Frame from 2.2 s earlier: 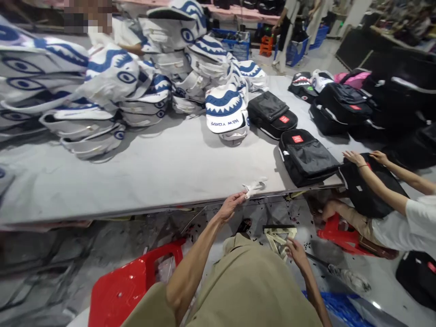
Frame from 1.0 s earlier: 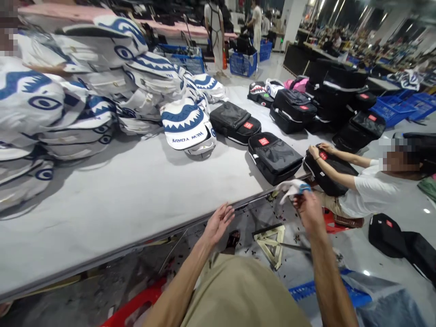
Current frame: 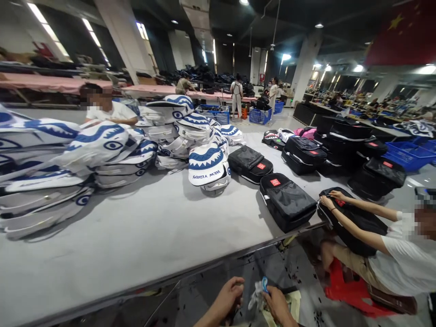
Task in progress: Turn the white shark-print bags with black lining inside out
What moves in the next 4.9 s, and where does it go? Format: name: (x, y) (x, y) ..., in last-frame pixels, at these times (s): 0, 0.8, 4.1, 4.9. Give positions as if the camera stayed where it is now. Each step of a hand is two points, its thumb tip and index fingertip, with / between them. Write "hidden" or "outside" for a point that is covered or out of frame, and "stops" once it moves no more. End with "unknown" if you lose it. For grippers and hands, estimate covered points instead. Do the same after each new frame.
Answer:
white work glove with blue cuff: (258, 292) (268, 297) (264, 283) (256, 277)
left hand: (247, 285)/(243, 282) (276, 301)/(274, 309) (265, 269)/(276, 284) (254, 253)/(265, 254)
right hand: (261, 292)/(263, 301) (274, 303)/(271, 298) (255, 307)/(256, 314) (255, 305)/(256, 315)

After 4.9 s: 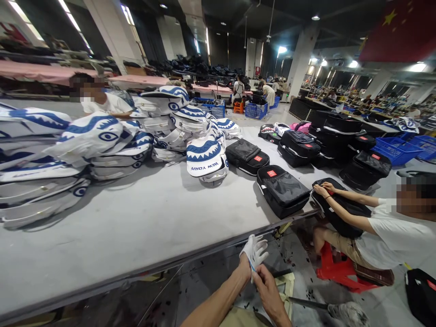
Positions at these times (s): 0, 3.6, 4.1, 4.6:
white work glove with blue cuff: (254, 252) (257, 247) (266, 237) (268, 234)
left hand: (252, 233)/(262, 234) (266, 232)/(272, 243) (268, 227)/(275, 229) (268, 222)/(274, 222)
right hand: (253, 271)/(254, 280) (262, 261)/(260, 261) (266, 251)/(265, 249) (270, 246)/(267, 250)

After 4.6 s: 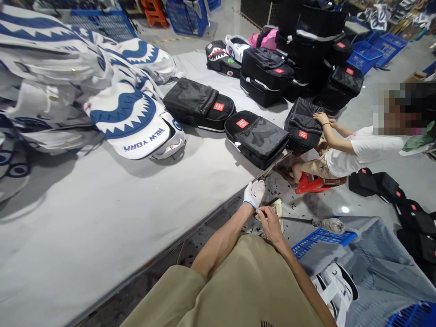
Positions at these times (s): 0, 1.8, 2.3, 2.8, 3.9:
black backpack with red label: (257, 138) (233, 189) (214, 164) (227, 167) (230, 166)
right hand: (259, 210)/(257, 213) (263, 198)/(263, 203) (246, 173)/(245, 170) (224, 156)/(234, 142) (231, 154)/(241, 143)

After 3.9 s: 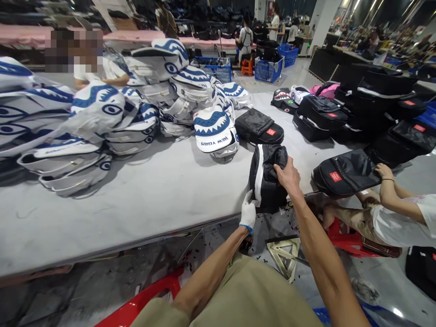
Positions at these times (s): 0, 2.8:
black backpack with red label: (268, 178) (348, 279)
right hand: (277, 165)/(286, 160) (366, 321)/(363, 300)

